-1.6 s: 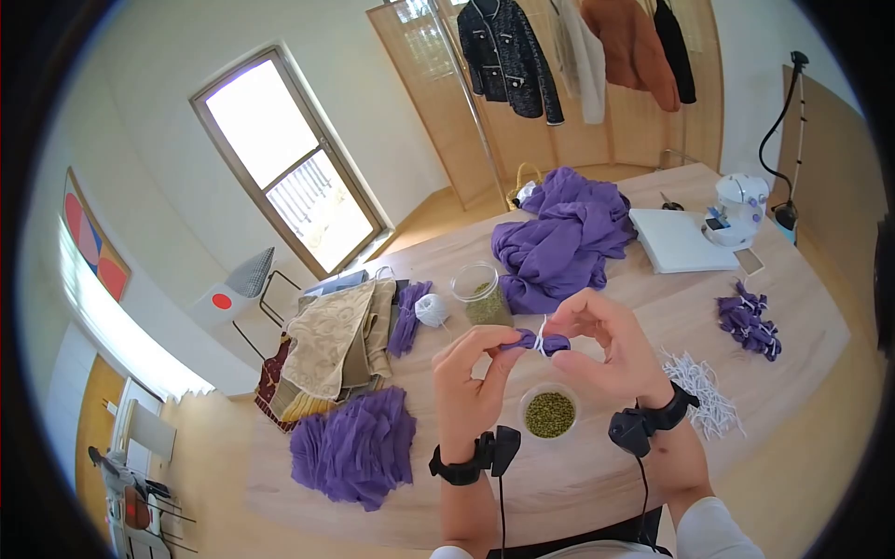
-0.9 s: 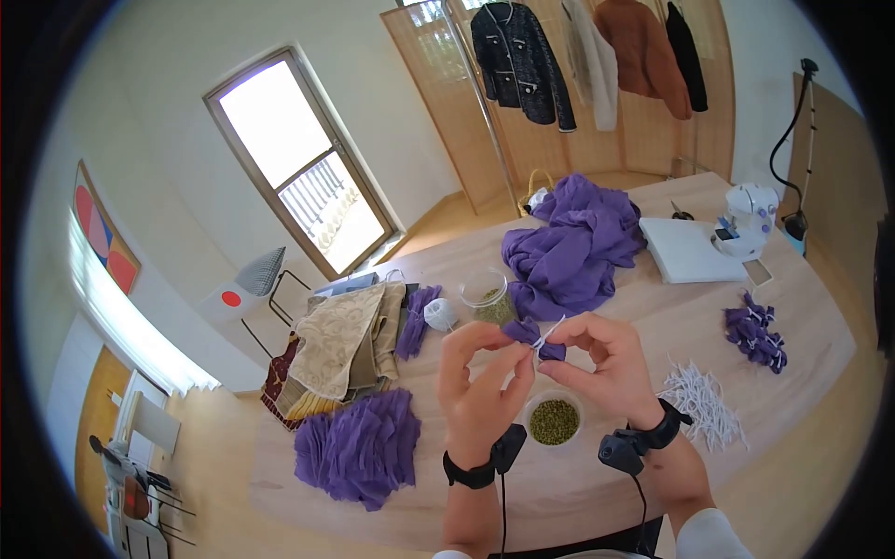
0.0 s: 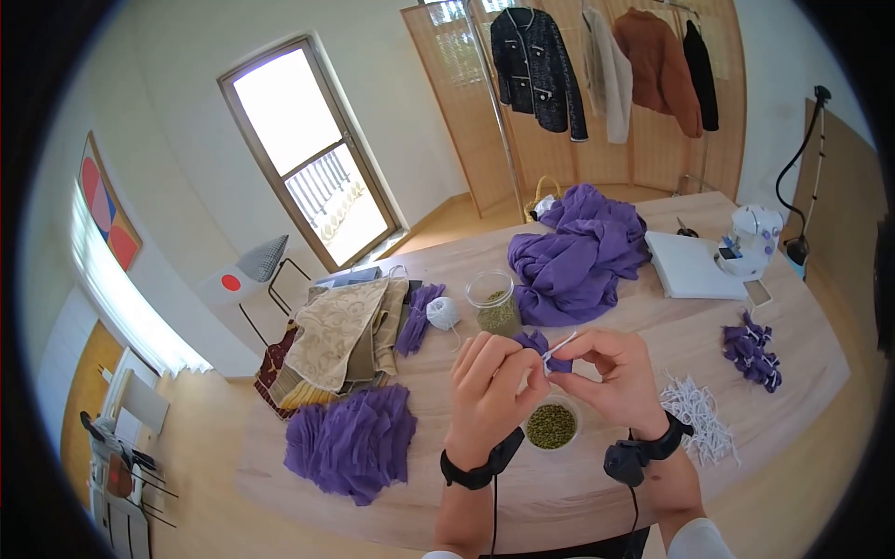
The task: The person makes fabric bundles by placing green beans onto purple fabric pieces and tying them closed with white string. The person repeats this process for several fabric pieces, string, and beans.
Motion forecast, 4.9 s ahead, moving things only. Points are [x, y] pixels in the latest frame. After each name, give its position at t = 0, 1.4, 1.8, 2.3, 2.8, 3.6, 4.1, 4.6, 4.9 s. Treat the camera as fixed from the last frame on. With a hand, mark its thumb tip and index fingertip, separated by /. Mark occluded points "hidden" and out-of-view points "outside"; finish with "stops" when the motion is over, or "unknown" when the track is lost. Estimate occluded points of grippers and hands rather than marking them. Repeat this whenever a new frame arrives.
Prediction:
purple fabric piece: [544, 351] [541, 360] [534, 354] [538, 353] [545, 352] [549, 345] [550, 372] [746, 309] [781, 329]
short white string: [548, 355] [544, 365] [538, 356] [544, 354] [556, 357] [550, 342] [523, 337] [626, 380] [651, 386]
left hand: [531, 367]/[531, 362] [528, 376]/[528, 369] [520, 369]/[516, 362] [522, 359]/[520, 356] [533, 361]/[541, 353] [538, 354]/[529, 347] [496, 329]/[507, 325] [605, 379]/[607, 376] [645, 384]/[647, 385]
right hand: [556, 379]/[554, 357] [553, 386]/[550, 366] [555, 371]/[547, 350] [565, 357]/[553, 344] [575, 362]/[569, 349] [560, 351]/[559, 332] [579, 368]/[567, 358] [766, 324]/[755, 304] [797, 346]/[789, 327]

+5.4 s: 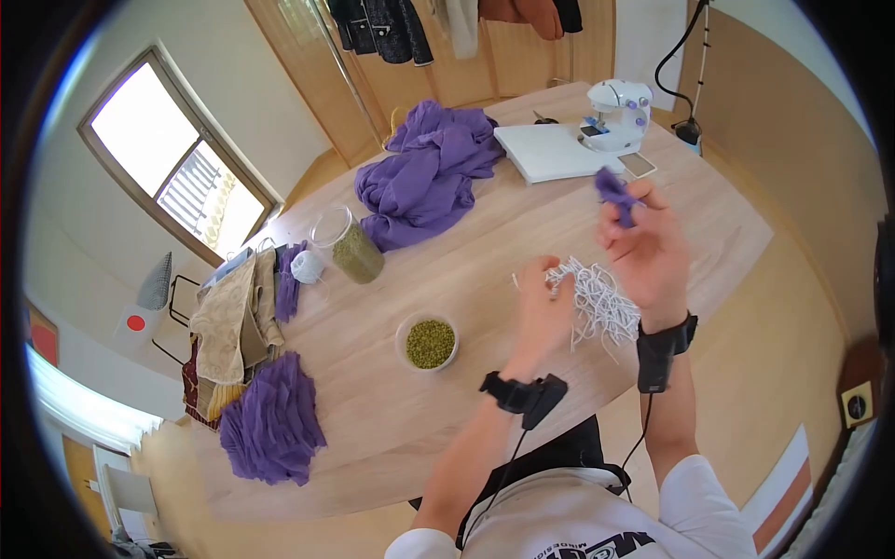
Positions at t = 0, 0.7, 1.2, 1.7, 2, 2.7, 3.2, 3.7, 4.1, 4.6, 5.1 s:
purple fabric piece: [615, 196] [404, 286] [396, 297] [398, 307] [408, 307] [403, 310] [401, 309] [400, 310] [393, 304] [392, 293] [392, 295]
left hand: [565, 270]/[557, 260] [400, 289]/[402, 287] [379, 322]/[374, 319] [375, 330]/[367, 323] [392, 338]/[382, 331] [400, 316]/[397, 306] [396, 319]/[395, 296] [397, 319]/[386, 305] [391, 312]/[385, 288] [398, 317]/[364, 266] [387, 309]/[368, 260]
right hand: [639, 209]/[627, 192] [413, 291]/[414, 283] [403, 276]/[402, 272] [417, 289]/[420, 283] [423, 285]/[423, 279] [408, 299]/[394, 285] [408, 295]/[393, 279] [404, 296]/[398, 288] [402, 298]/[393, 286] [403, 297]/[400, 289] [404, 293]/[408, 286]

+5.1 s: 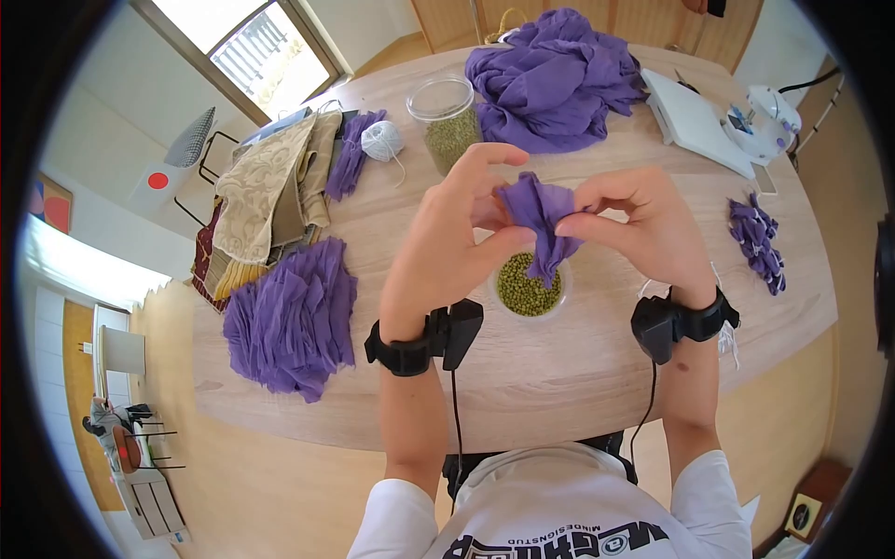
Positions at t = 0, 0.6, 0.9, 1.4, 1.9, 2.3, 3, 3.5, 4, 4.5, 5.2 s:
purple fabric piece: [540, 221] [534, 222] [550, 211] [533, 215] [535, 210] [541, 206] [521, 177] [526, 196] [282, 286] [277, 327] hidden
left hand: [522, 236]/[519, 160] [488, 222]/[483, 164] [508, 223]/[491, 165] [497, 221]/[489, 168] [460, 219]/[453, 204] [436, 210]/[429, 199] [445, 180]/[441, 169] [529, 198]/[524, 184] [269, 265]/[262, 255] [225, 252]/[246, 232] [171, 266]/[259, 288]
right hand: [563, 226]/[567, 217] [575, 212]/[578, 203] [556, 218]/[563, 209] [578, 203]/[582, 196] [615, 184]/[618, 182] [643, 164]/[646, 166] [609, 151]/[612, 144] [574, 180]/[559, 145] [619, 156]/[612, 116] [660, 147]/[651, 107] [794, 229]/[794, 226]

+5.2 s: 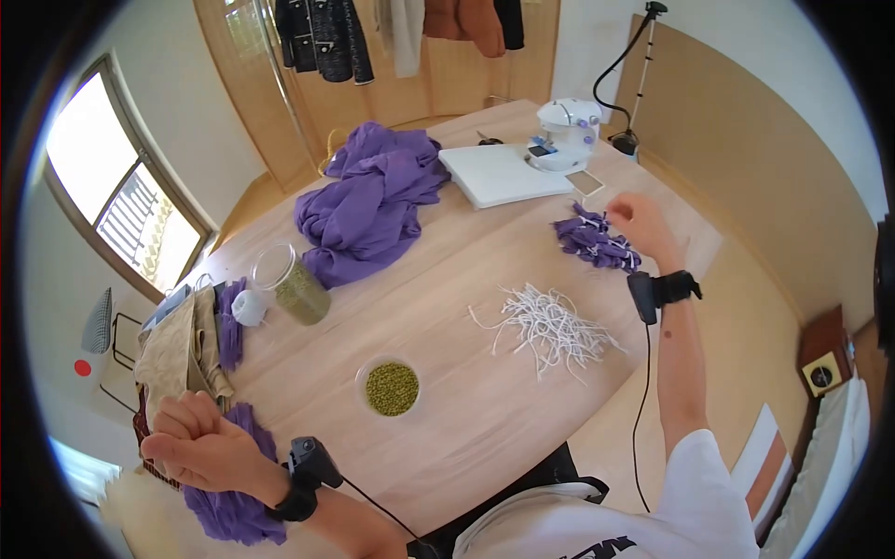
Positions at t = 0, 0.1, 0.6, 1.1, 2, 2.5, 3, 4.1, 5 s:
purple fabric piece: hidden hidden [586, 214] [516, 182] [291, 310] [285, 306] [293, 303] [307, 298] [315, 300]
short white string: hidden hidden hidden [539, 187] [308, 321] [300, 323] [313, 329] [324, 318] [332, 332]
left hand: [138, 442]/[192, 450] [138, 438]/[192, 450] [151, 413]/[200, 445] [227, 344]/[248, 379] [294, 316]/[296, 309] [282, 311]/[294, 321] [295, 314]/[306, 323] [320, 329]/[314, 306] [323, 340]/[318, 324]
right hand: [613, 213]/[613, 210] [614, 227]/[612, 224] [597, 218]/[597, 213] [551, 189]/[554, 190] [327, 327]/[306, 301] [326, 329]/[311, 306] [333, 334]/[319, 316] [338, 322]/[333, 304] [348, 333]/[340, 316]

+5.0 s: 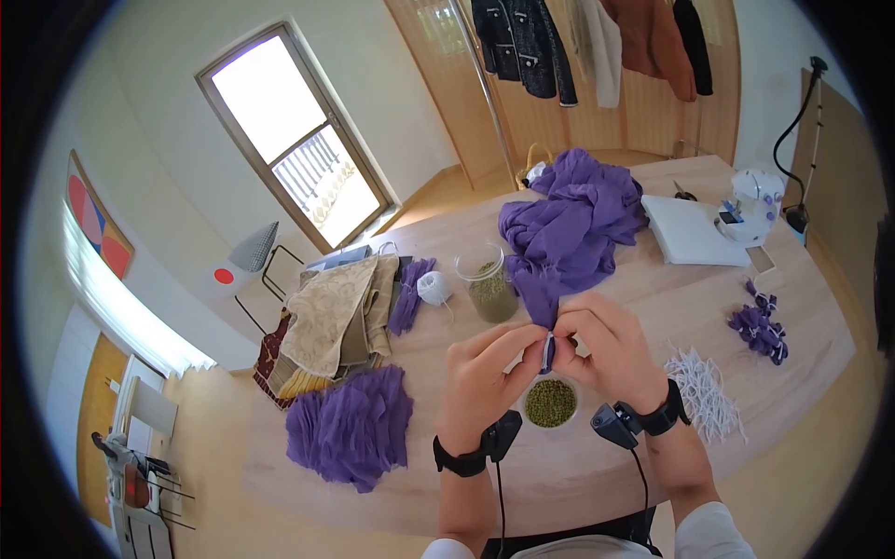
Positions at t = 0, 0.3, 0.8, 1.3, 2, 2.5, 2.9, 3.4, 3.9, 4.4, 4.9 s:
purple fabric piece: [543, 310] [537, 305] [532, 307] [541, 308] [545, 307] [542, 314] [542, 306] [529, 310] [523, 307] stops
short white string: [548, 341] [542, 332] [539, 331] [545, 336] [549, 338] [546, 334] [545, 334] [537, 334] [532, 337] [538, 325] [538, 322]
left hand: [536, 345]/[540, 331] [531, 340]/[530, 327] [528, 338]/[526, 325] [538, 343]/[535, 331] [544, 345]/[541, 332] [535, 343]/[534, 333] [535, 338]/[534, 324] [526, 338]/[532, 310] [521, 333]/[527, 312] [516, 327]/[517, 309] [532, 326]/[515, 303]
right hand: [558, 345]/[563, 331] [558, 340]/[558, 325] [556, 336]/[555, 323] [554, 346]/[558, 328] [556, 342]/[560, 332] [561, 336]/[558, 326] [555, 335]/[555, 325] [552, 338]/[550, 328] [549, 337]/[544, 327] [556, 329]/[559, 322] [554, 331]/[558, 324]

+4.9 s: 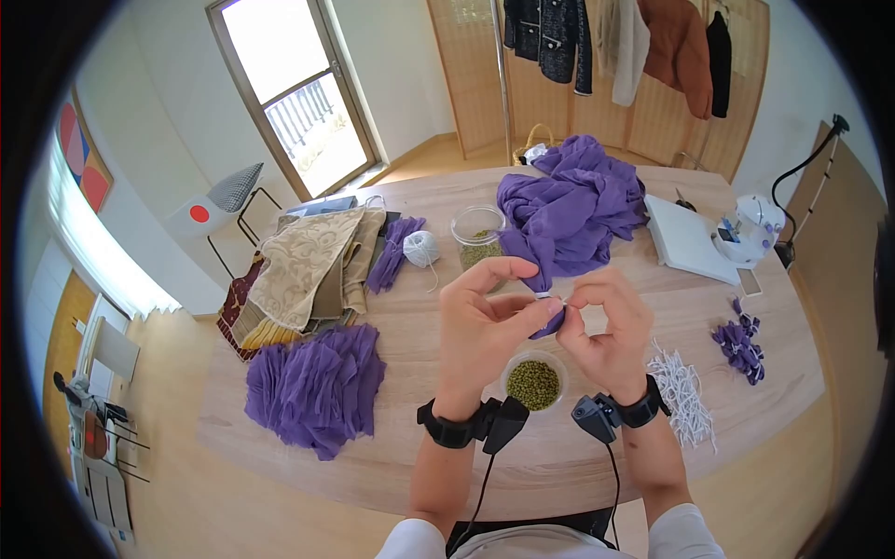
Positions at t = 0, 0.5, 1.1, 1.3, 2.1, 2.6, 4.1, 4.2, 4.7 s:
purple fabric piece: [537, 282] [550, 284] [542, 280] [536, 280] [535, 276] [535, 277] [460, 256] [474, 260] [506, 268]
short white string: [554, 298] [574, 295] [584, 295] [563, 308] [551, 299] [556, 302] hidden hidden [690, 375]
left hand: [548, 301]/[533, 273] [554, 312]/[541, 286] [548, 286]/[528, 262] [539, 288]/[525, 256] [540, 286]/[501, 261] [536, 292]/[517, 250] [461, 263]/[441, 262] [472, 265]/[454, 259] [507, 277]/[483, 251]
right hand: [567, 310]/[576, 303] [591, 291]/[598, 285] [608, 291]/[609, 291] [604, 294]/[606, 289] [558, 310]/[566, 295] [568, 312]/[577, 307] [684, 334]/[690, 330] [690, 314]/[695, 313] [695, 386]/[699, 362]

